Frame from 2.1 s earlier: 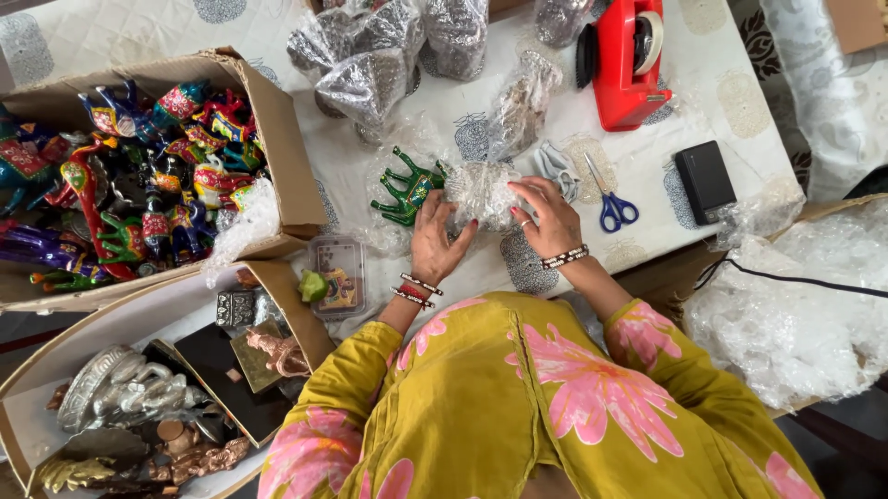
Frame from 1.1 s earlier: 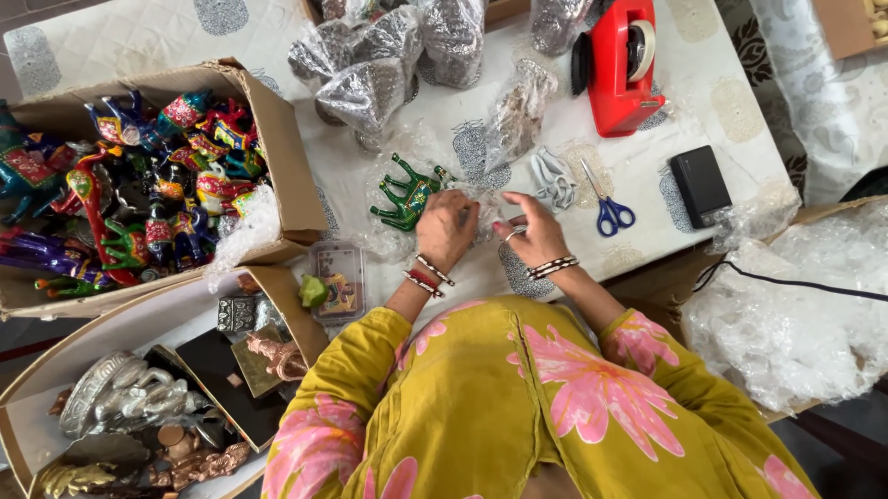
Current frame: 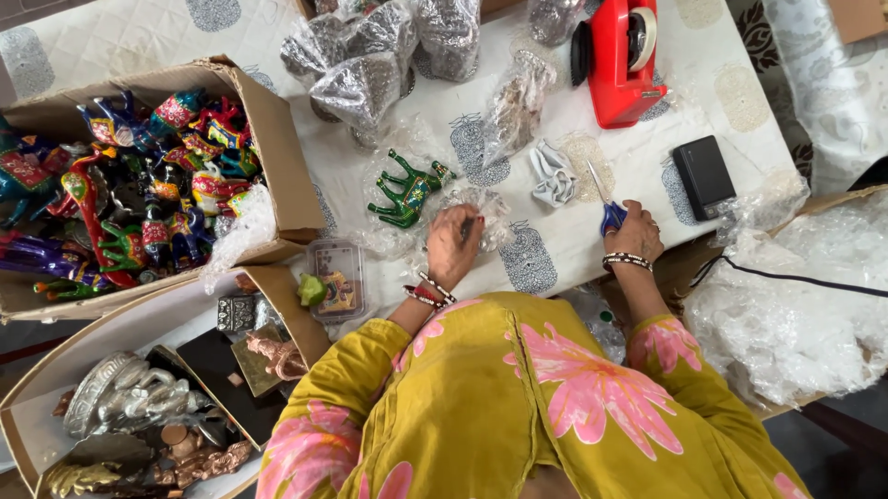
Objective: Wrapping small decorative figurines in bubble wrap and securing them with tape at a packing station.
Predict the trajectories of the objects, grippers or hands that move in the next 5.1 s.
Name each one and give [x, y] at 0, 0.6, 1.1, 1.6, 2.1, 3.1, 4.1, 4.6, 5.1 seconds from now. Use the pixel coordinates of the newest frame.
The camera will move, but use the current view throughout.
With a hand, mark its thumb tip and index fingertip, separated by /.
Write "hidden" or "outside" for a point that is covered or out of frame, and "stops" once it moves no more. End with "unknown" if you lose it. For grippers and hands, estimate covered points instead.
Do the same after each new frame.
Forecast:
blue-handled scissors: [608, 207] [607, 220] [565, 224] [540, 254] [529, 250] [530, 243] [522, 242] [521, 244] [540, 260]
left hand: [479, 221]/[474, 219] [486, 234]/[484, 221] [484, 226]/[478, 220] [484, 222]/[481, 213] [477, 222]/[475, 218] [491, 238]/[492, 231] [485, 227]/[486, 223] [482, 228]/[487, 205] [474, 238]/[474, 230]
right hand: [611, 231]/[627, 204] [600, 236]/[605, 223] [566, 255]/[560, 227] [550, 276]/[540, 255] [543, 283]/[548, 238] [548, 272]/[543, 231] [539, 271]/[536, 239] [545, 261]/[533, 237] [556, 289]/[550, 257]

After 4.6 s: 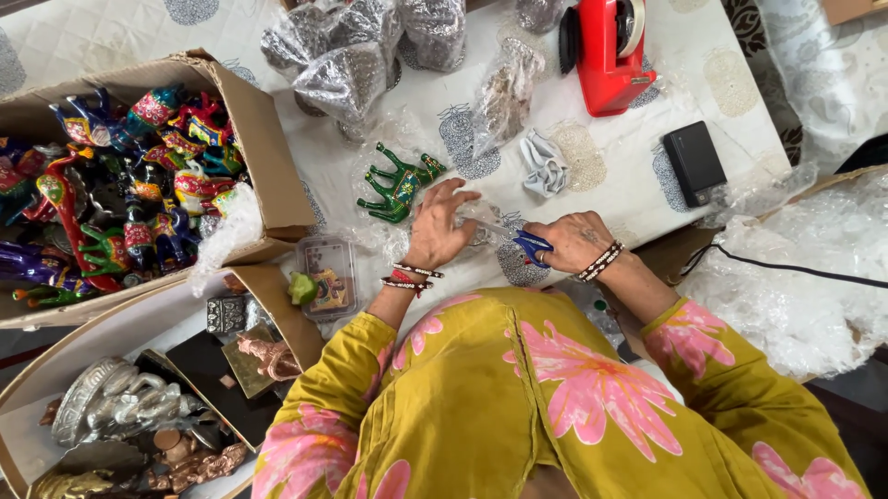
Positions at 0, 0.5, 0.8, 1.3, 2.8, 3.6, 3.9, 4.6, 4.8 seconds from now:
bubble-wrapped figurine: [476, 222] [476, 222] [473, 223] [472, 224] [469, 229] [463, 230] stops
blue-handled scissors: [515, 237] [534, 254] [545, 264] [538, 255] [516, 233] [497, 227] stops
left hand: [475, 222]/[480, 199] [468, 232]/[467, 225] [471, 243]/[471, 234] [478, 225]/[477, 222] [480, 205]/[478, 199] [466, 203]/[463, 198] [460, 205]/[456, 199] [454, 200]/[452, 193] [447, 196]/[442, 190]
right hand: [540, 254]/[526, 230] [551, 282]/[544, 249] [564, 274]/[538, 291] [569, 244]/[535, 280] [537, 253]/[526, 226] [511, 249]/[507, 223] [517, 247]/[510, 227] [509, 248]/[504, 222] [506, 255]/[504, 225]

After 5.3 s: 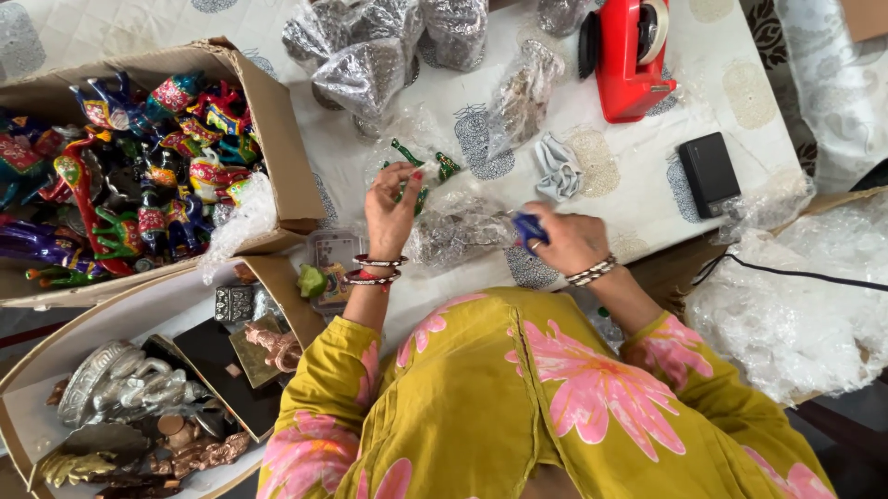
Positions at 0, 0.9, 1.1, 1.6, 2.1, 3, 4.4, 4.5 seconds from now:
bubble-wrapped figurine: [458, 230] [485, 221] [482, 220] [475, 220] [477, 219] [502, 213] [495, 201] [495, 201]
blue-handled scissors: [520, 225] [597, 237] stops
left hand: [420, 179]/[421, 175] [493, 232]/[495, 222] [489, 232]/[489, 209] [462, 237]/[446, 201] [469, 244]/[445, 191] [501, 258]/[479, 187] [491, 240]/[489, 230] [492, 238]/[488, 230]
right hand: [530, 240]/[529, 209] [521, 237]/[520, 216] [560, 212]/[556, 205] [529, 232]/[542, 202] [506, 234]/[509, 225] [521, 234]/[521, 225] stops

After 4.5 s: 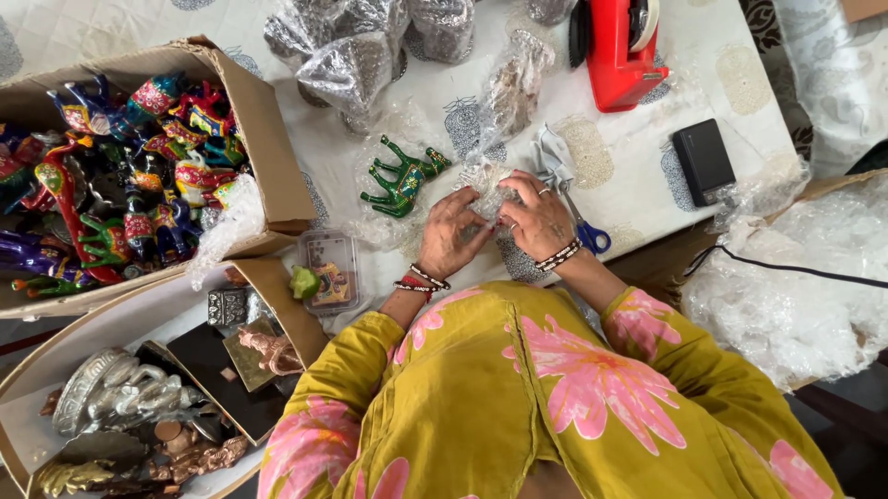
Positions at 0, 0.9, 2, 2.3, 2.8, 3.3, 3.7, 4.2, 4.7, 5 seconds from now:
right hand: [514, 220]/[508, 215] [507, 211]/[500, 192] [498, 199]/[508, 167] [523, 196]/[528, 178] [502, 217]/[507, 211] [533, 173]/[534, 168] [648, 92]/[652, 93] [643, 66]/[648, 68] [651, 61]/[651, 64] [650, 74]/[651, 76]

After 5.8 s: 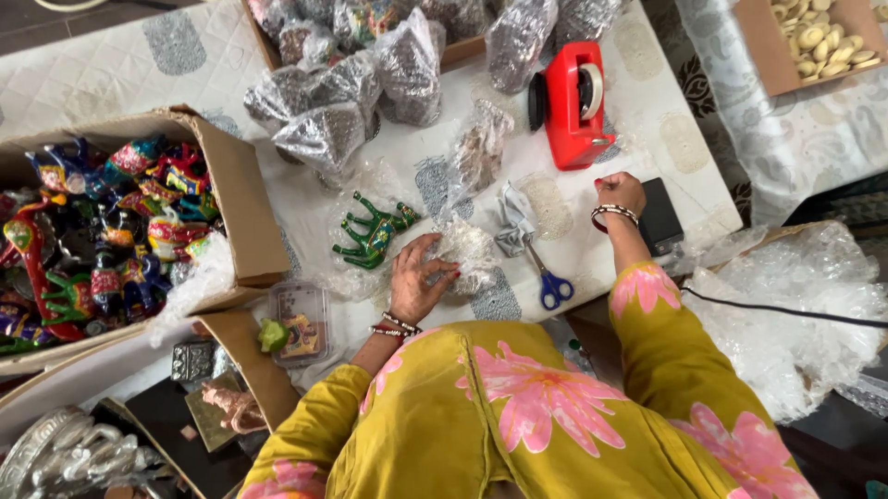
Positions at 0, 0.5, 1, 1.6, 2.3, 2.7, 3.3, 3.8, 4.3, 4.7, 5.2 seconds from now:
bubble-wrapped figurine: [466, 255] [465, 250] [453, 246] [455, 249] [457, 248] [458, 251] [446, 265] [445, 267] [447, 270] [462, 266] [467, 267]
left hand: [454, 275]/[453, 267] [455, 272]/[451, 262] [452, 274]/[446, 267] [453, 279]/[448, 274] [453, 275]/[447, 269] [449, 274]/[444, 267] [452, 289]/[449, 272] [454, 286]/[447, 268] [453, 288]/[448, 249] stops
right hand: [599, 182]/[605, 184] [490, 264]/[493, 260] [478, 265]/[480, 263] [473, 270]/[482, 270] [474, 271]/[494, 276] [495, 250]/[499, 245] [468, 250]/[460, 246] [460, 270]/[451, 248] [460, 271]/[454, 255] [489, 233]/[486, 225] [562, 186]/[562, 181]

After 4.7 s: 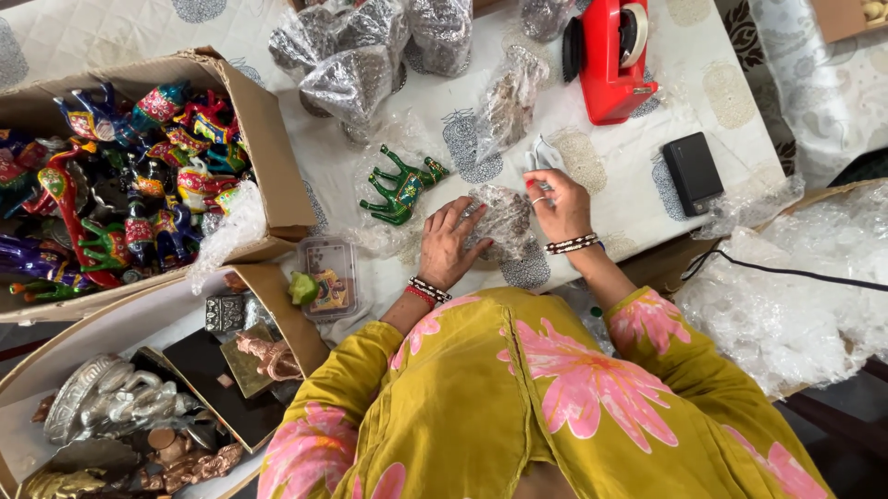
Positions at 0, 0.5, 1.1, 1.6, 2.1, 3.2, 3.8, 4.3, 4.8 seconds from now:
right hand: [527, 186]/[524, 178] [604, 139]/[604, 135] [636, 84]/[639, 85] [643, 84]/[647, 85] [641, 103]/[644, 105] [596, 143]/[597, 145] [504, 191]/[506, 194] [502, 205]/[522, 208] [519, 201]/[529, 193]

